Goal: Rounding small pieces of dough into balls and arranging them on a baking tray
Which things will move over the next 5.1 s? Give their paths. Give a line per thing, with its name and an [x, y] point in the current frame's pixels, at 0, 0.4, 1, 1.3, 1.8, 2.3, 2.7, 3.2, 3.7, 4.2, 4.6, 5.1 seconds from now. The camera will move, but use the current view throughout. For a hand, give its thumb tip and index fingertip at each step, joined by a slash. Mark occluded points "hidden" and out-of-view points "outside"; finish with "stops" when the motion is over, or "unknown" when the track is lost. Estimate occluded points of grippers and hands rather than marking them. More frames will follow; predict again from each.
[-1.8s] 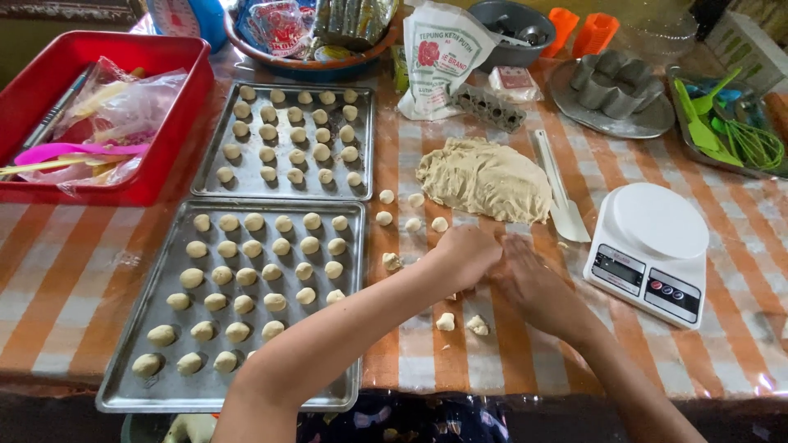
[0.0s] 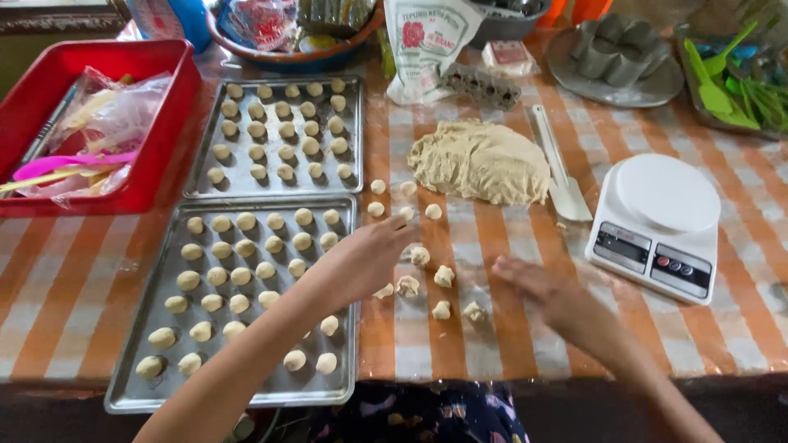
small dough piece: [386, 253] [386, 253] [386, 253] [471, 250] hidden hidden hidden hidden hidden hidden hidden hidden
left hand: [392, 262]/[413, 253] [478, 251]/[484, 241] [508, 305]/[511, 299] [452, 264]/[447, 270] [371, 250]/[378, 248] [438, 266]/[440, 268] [448, 262]/[435, 273] [440, 260]/[432, 269] [442, 264]/[432, 271] [443, 264]/[433, 271] stops
right hand: [517, 289]/[490, 268] [527, 287]/[506, 269] [539, 227]/[515, 212] [480, 254]/[464, 229] [502, 261]/[491, 248] [500, 268]/[494, 239] [510, 251]/[491, 238] [499, 250]/[493, 207] [495, 246]/[487, 229] [466, 240]/[469, 200] [459, 232]/[462, 193] [450, 217]/[455, 180]

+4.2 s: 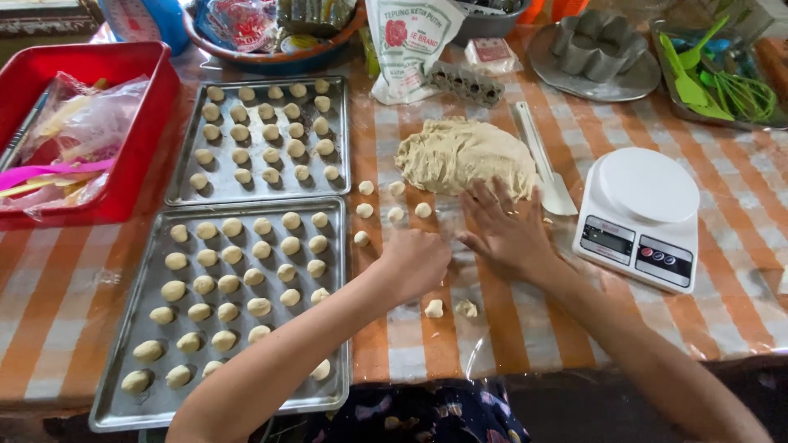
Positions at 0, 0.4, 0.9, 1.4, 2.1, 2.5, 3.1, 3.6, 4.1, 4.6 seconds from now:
left hand: [434, 262]/[424, 269] [440, 263]/[432, 266] [437, 267]/[429, 269] [434, 254]/[425, 254] [264, 195]/[262, 195] [251, 189]/[254, 199] [263, 201]/[258, 206] [254, 189]/[259, 197] [401, 196]/[397, 203] [381, 272]/[388, 280]
right hand: [456, 238]/[458, 197] [449, 230]/[451, 190] [439, 214]/[443, 177] [444, 226]/[444, 187] [469, 249]/[463, 219] [470, 247]/[465, 218] [469, 246]/[465, 217] [470, 246]/[467, 216] [450, 243]/[446, 210] [463, 262]/[445, 233]

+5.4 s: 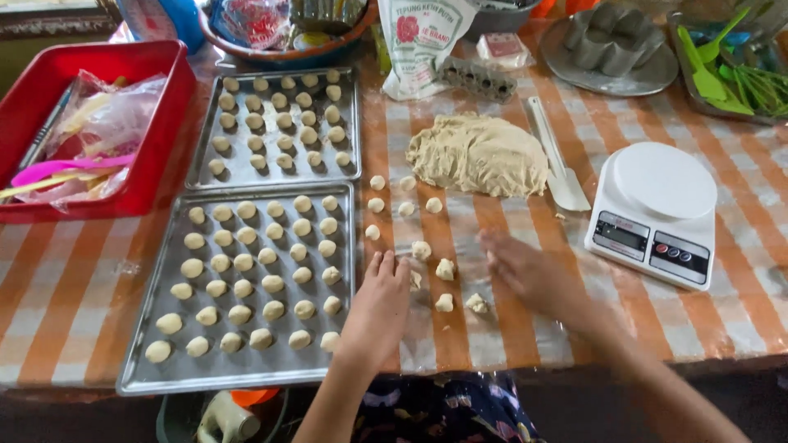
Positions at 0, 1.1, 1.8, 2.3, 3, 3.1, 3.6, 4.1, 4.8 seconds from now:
left hand: [387, 296]/[408, 264] [380, 304]/[407, 269] [373, 304]/[404, 263] [368, 308]/[401, 262] [375, 305]/[405, 265] [372, 306]/[402, 264] [375, 304]/[404, 264] [377, 308]/[404, 264] [381, 311]/[406, 266]
right hand: [488, 267]/[478, 243] [462, 260]/[451, 231] [454, 236]/[449, 210] [454, 256]/[447, 227] [462, 241]/[461, 212] [451, 258]/[447, 224] [455, 260]/[446, 228] [471, 269]/[460, 238] [453, 237]/[452, 209]

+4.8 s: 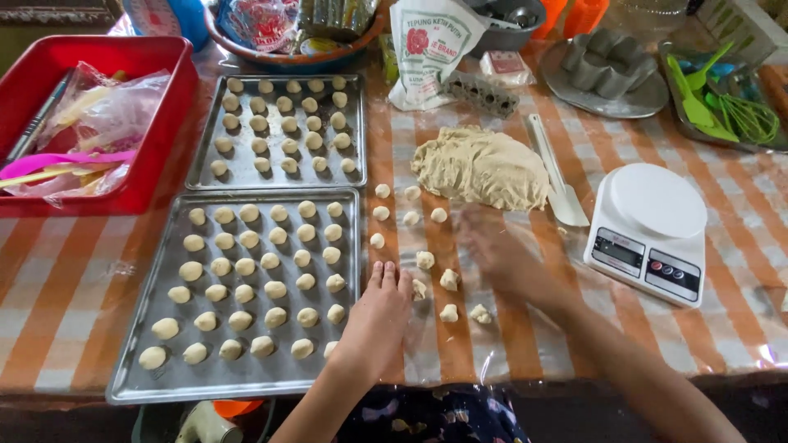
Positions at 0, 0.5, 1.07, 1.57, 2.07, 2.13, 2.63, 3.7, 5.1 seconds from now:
left hand: [384, 318]/[410, 273] [387, 316]/[410, 277] [385, 317]/[410, 273] [383, 319]/[409, 274] [381, 314]/[408, 271] [384, 312]/[409, 273] [381, 315]/[408, 273] [426, 255]/[433, 262] [421, 317]/[429, 277]
right hand: [462, 246]/[459, 218] [459, 250]/[457, 220] [471, 287]/[455, 256] [472, 288]/[457, 259] [485, 291]/[469, 257] [489, 283]/[476, 249] [478, 263]/[469, 231] [534, 266]/[535, 252] [472, 284]/[452, 254]

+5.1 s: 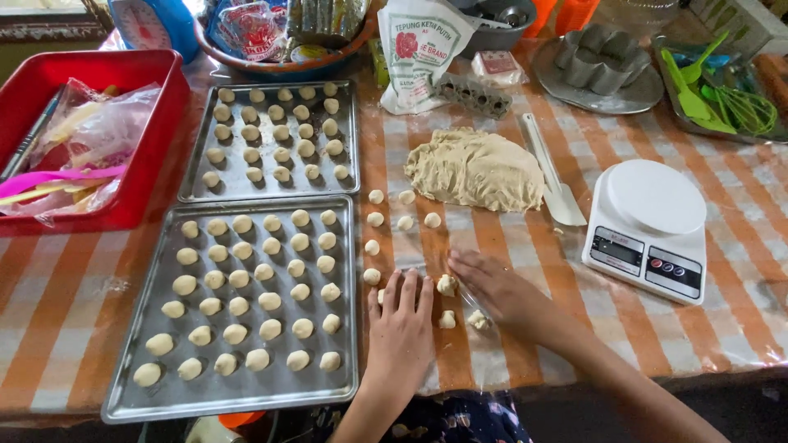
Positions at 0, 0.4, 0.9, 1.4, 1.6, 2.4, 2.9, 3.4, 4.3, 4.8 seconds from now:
right hand: [470, 286]/[450, 256] [471, 285]/[453, 263] [474, 265]/[462, 239] [485, 257]/[476, 225] [466, 274]/[462, 240] [465, 273]/[454, 235] [468, 278]/[458, 240] [471, 262]/[470, 218] [457, 273]/[461, 218] [451, 260]/[450, 210]

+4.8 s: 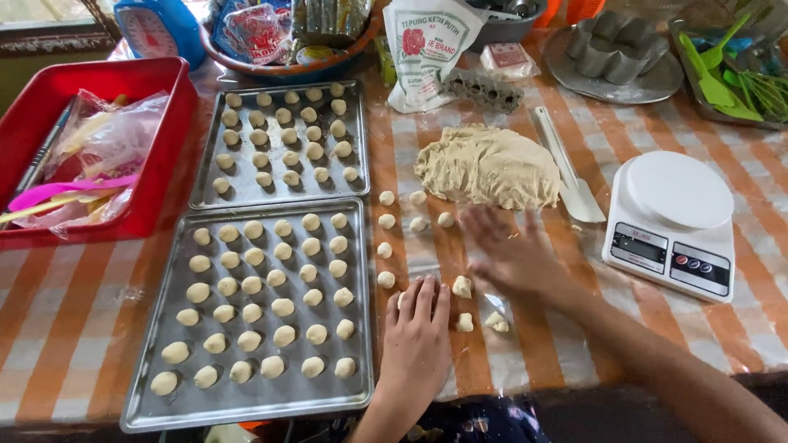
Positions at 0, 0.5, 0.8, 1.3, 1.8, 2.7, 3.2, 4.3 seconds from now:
right hand: [464, 263]/[461, 211] [467, 264]/[464, 212] [445, 238]/[448, 188] [444, 245]/[448, 192] [444, 253]/[443, 202] [449, 240]/[453, 185] [461, 225]/[471, 173] [469, 232]/[474, 179]

